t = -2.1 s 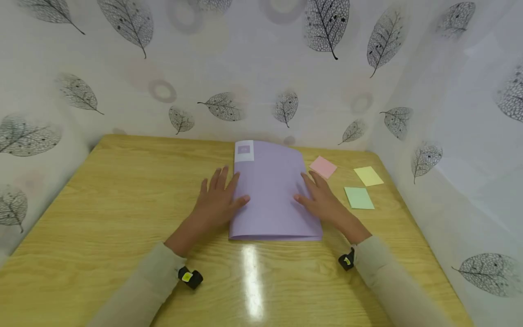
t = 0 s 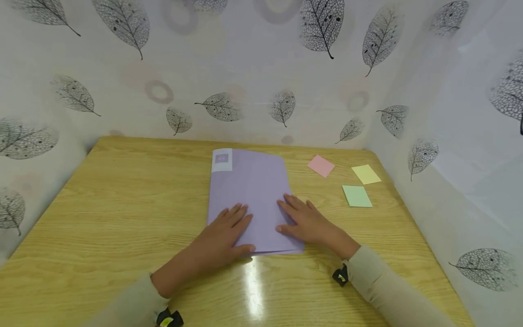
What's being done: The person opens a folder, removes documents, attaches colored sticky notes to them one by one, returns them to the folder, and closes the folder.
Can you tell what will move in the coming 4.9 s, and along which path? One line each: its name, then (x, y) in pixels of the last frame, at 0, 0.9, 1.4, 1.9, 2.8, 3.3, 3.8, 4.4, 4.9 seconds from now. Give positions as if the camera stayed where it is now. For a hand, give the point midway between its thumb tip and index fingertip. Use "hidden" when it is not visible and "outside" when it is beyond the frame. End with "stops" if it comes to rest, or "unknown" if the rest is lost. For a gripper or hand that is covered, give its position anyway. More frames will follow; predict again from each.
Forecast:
purple clip folder: (253, 202) (253, 201) (255, 200) (255, 193) (209, 201) (204, 200) stops
left hand: (252, 231) (252, 239) (253, 236) (248, 231) (196, 221) (169, 230) (154, 232) (129, 236) (156, 233)
right hand: (278, 214) (284, 213) (298, 192) unknown

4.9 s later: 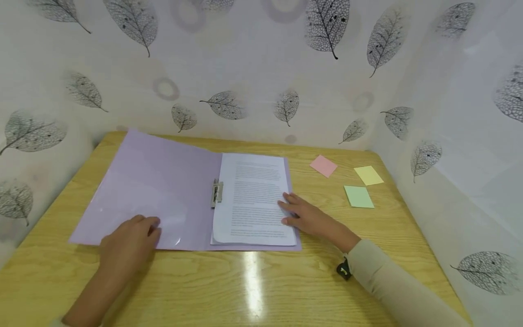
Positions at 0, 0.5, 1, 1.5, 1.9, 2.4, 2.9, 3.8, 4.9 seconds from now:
purple clip folder: (204, 196) (207, 194) (208, 185) (207, 185) (208, 185) (207, 198) stops
left hand: (159, 227) (199, 205) (211, 202) (212, 203) (211, 205) (212, 189) (214, 172) (217, 167) (183, 193)

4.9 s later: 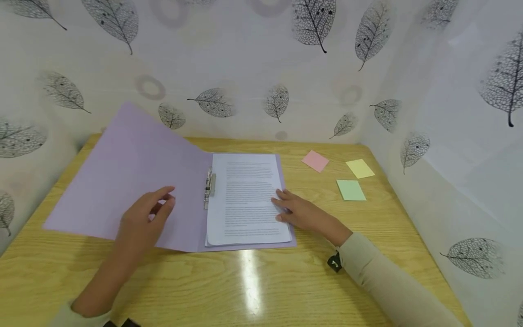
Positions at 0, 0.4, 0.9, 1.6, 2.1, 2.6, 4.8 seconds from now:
purple clip folder: (199, 195) (199, 195) (197, 195) (197, 196) (193, 194) (158, 189) (83, 172)
stack of printed documents: (247, 199) (247, 199) (247, 199) (247, 199) (252, 199) (257, 200) (258, 202)
left hand: (173, 195) (138, 226) (122, 235) (142, 225) (132, 221) (82, 209) (12, 200)

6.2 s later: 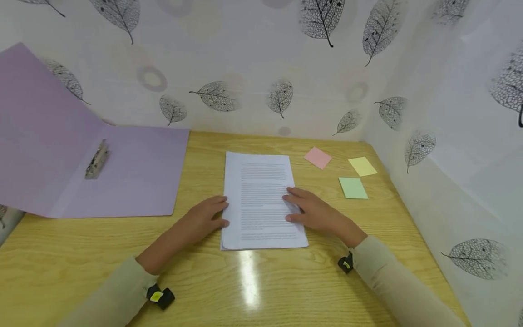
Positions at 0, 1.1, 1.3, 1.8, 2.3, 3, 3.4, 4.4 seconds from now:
pink sticky note pad: (318, 158) (315, 157) (315, 156) (315, 161) (306, 160) (266, 190) (263, 193) (254, 192)
left hand: (227, 213) (225, 212) (225, 211) (225, 212) (229, 200) (251, 180) (253, 187) (246, 182)
right hand: (286, 207) (321, 157) (321, 157) (323, 157) (315, 154) (273, 178) (269, 179) (258, 187)

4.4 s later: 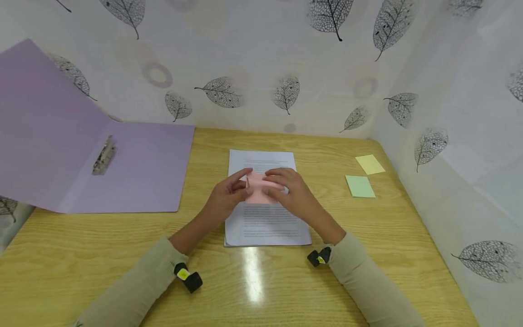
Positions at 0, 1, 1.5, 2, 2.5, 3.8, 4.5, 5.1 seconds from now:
pink sticky note pad: (260, 190) (260, 193) (260, 194) (253, 193) (229, 204) (158, 249) (154, 240) (154, 240)
single pink sticky note: hidden (259, 182) (269, 182) (277, 178) (290, 175) (298, 179) (286, 186) (274, 192)
left hand: (251, 179) (251, 180) (250, 181) (242, 183) (216, 194) (142, 236) (249, 199) (267, 180)
right hand: (264, 185) (260, 182) (273, 177) (285, 174) (300, 171) (308, 176) (296, 182) (280, 201)

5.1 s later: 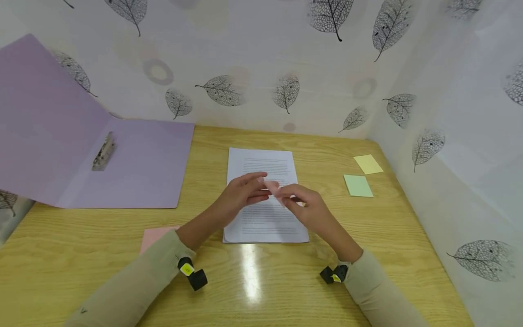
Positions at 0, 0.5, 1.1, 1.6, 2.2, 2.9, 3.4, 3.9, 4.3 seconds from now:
single pink sticky note: (273, 190) (268, 205) (264, 211) (251, 218) (248, 219) (254, 220) stops
left hand: (266, 178) (262, 190) (253, 195) (241, 201) (238, 206) (244, 206) (249, 202) (243, 202) (237, 199)
right hand: (279, 199) (272, 195) (270, 195) (260, 206) (258, 209) (263, 208) (258, 206) (268, 205) (280, 207)

